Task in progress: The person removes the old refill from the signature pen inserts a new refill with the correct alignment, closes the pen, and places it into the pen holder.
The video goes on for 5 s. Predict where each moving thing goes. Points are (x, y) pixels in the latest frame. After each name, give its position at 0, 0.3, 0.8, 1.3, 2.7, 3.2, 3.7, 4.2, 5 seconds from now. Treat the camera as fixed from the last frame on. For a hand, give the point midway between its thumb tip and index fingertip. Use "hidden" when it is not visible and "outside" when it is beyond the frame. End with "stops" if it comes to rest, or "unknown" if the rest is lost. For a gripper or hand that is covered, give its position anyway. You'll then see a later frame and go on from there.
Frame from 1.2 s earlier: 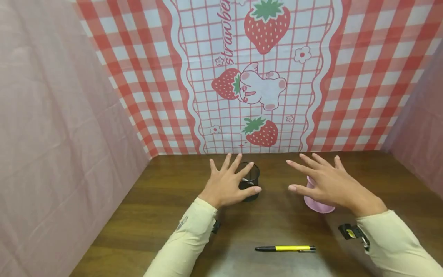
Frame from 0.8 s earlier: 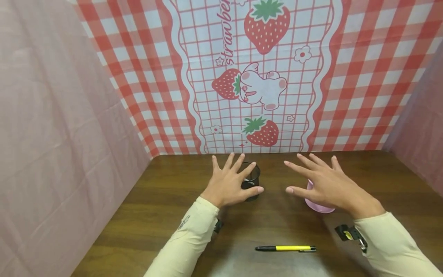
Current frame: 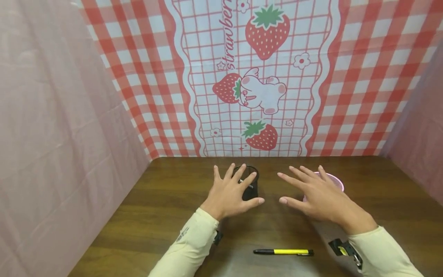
left hand: (263, 185) (263, 187) (266, 189) (265, 189) (266, 195) (268, 198) (268, 199) (270, 205) (270, 215)
right hand: (282, 186) (282, 192) (278, 197) (277, 197) (281, 206) (281, 209) (281, 209) (281, 209) (283, 220)

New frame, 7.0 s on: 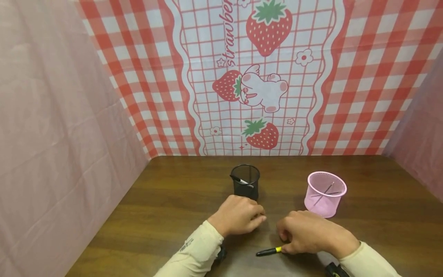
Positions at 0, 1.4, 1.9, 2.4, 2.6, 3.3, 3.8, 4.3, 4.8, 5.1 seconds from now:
yellow and black pen: (281, 249) (282, 233) (283, 225) (283, 217) (282, 216) (278, 210) (274, 203) stops
left hand: (267, 216) (266, 215) (265, 209) (266, 207) (267, 205) (267, 204) (263, 199) stops
right hand: (288, 246) (291, 236) (291, 226) (290, 219) (291, 217) (285, 212) (279, 205) stops

